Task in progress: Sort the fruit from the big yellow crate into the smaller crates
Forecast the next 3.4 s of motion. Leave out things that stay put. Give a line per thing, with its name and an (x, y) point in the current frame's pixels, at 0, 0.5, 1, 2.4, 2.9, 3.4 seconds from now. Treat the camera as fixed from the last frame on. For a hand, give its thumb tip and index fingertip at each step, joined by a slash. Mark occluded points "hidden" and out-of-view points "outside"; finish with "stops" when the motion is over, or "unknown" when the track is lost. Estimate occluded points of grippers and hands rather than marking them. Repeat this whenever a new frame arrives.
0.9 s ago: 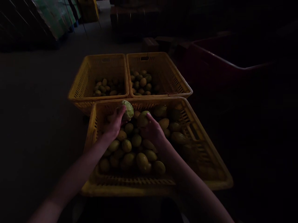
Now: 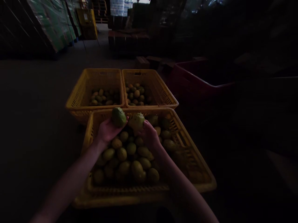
bumpy dark green lemon: (119, 117) (113, 125) (116, 127) (121, 122) (120, 129) (129, 135)
yellow-green lemon: (137, 122) (143, 130) (145, 133) (143, 128) (142, 130) (127, 121)
left hand: (114, 116)/(119, 110) (112, 116)/(117, 115) (114, 118)/(118, 117) (115, 118)/(126, 117) (118, 120)/(124, 121) (123, 118)/(129, 118)
right hand: (142, 121)/(142, 120) (147, 121)/(142, 123) (145, 122)/(142, 125) (147, 120)/(140, 121) (147, 121)/(140, 121) (120, 143)/(125, 127)

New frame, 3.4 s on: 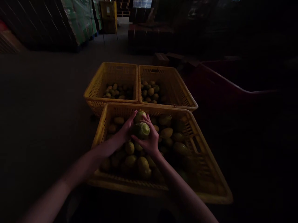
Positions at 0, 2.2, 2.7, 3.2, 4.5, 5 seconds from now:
bumpy dark green lemon: (142, 130) (161, 129) (149, 134) (162, 102) hidden hidden
left hand: (137, 113)/(143, 114) (149, 136)/(149, 145) (142, 115)/(150, 120) (133, 136)/(130, 136) (137, 138)/(135, 136) (136, 153)/(142, 143)
right hand: (132, 136)/(139, 122) (165, 123)/(161, 122) (150, 123)/(147, 125) (163, 101)/(159, 106) (183, 116)/(178, 117) (182, 115)/(176, 118)

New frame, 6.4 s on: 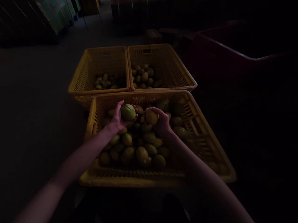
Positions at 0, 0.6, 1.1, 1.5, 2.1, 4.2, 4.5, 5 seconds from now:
small yellow lemon: (151, 117) (152, 115) (141, 105) hidden hidden (138, 105) (134, 107) (134, 108)
smooth green lemon: (128, 113) (134, 112) (132, 112) (131, 111) (134, 111) (124, 103) (122, 105) (121, 106)
right hand: (153, 107)/(147, 111) (152, 104)/(148, 109) (139, 104)/(143, 102) (126, 113)/(135, 101) (128, 115)/(136, 104) (132, 111)/(139, 98) (129, 115)/(135, 101) (129, 115)/(134, 101)

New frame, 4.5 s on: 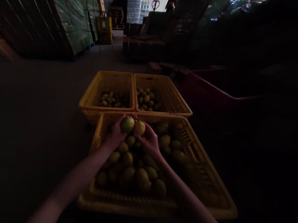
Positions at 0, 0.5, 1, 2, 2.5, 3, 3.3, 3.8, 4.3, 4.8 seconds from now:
small yellow lemon: (139, 128) (139, 129) (140, 128) (143, 132) (166, 110) (160, 128) (163, 132) (154, 123) (123, 106) hidden
smooth green lemon: (127, 125) (126, 125) (126, 125) (127, 125) (127, 113) (132, 135) (132, 136) (125, 125) (111, 117) (133, 133)
left hand: (125, 114)/(131, 113) (124, 116)/(128, 115) (123, 116)/(128, 116) (125, 120)/(130, 118) (124, 105)/(127, 100) (130, 122)/(130, 122) (134, 118)/(130, 122) (123, 119)/(126, 111) (107, 110)/(112, 104) (129, 129)/(132, 126)
right hand: (133, 135)/(139, 122) (134, 135)/(139, 122) (136, 133)/(140, 117) (144, 123)/(139, 123) (161, 110)/(163, 102) (167, 111)/(155, 117) (166, 117)/(160, 120) (162, 119)/(159, 116) (128, 101)/(124, 103) (181, 113)/(180, 114)

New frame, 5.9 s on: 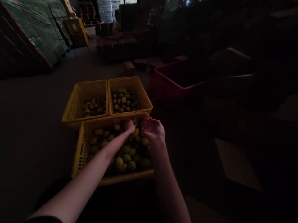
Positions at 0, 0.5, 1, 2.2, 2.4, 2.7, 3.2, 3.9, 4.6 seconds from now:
glossy yellow-green lemon: hidden (138, 116) (168, 123) (107, 133) (102, 133) (105, 134) (107, 136) (112, 133) (113, 131)
large pale yellow lemon: hidden hidden hidden (89, 133) (92, 134) (96, 136) (96, 138) (101, 135) (101, 135)
right hand: (151, 119)/(153, 118) (149, 112)/(140, 112) (174, 116)/(168, 114) (111, 122)/(107, 126) (107, 124)/(102, 129) (109, 126)/(103, 130) (112, 126)/(105, 130) (115, 125)/(115, 131) (117, 122)/(115, 126)

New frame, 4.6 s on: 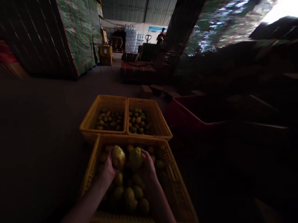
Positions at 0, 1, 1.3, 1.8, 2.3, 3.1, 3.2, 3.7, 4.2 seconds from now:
glossy yellow-green lemon: (136, 158) (122, 148) (116, 154) (118, 153) (116, 153) (114, 152) (115, 151) (116, 161) (114, 156)
large pale yellow lemon: (118, 157) (126, 165) (132, 159) (130, 158) (131, 152) (136, 160) (135, 158) (133, 168) (134, 166)
left hand: (115, 147)/(119, 150) (117, 143)/(120, 141) (111, 139)/(118, 143) (114, 138)/(122, 145) unknown
right hand: (142, 149)/(138, 152) (117, 168)/(126, 154) (125, 161)/(132, 149) (125, 160)/(131, 149) (130, 153)/(135, 147) (140, 151)/(135, 153) (139, 150)/(135, 150) (138, 154)/(130, 158) (143, 152)/(130, 154)

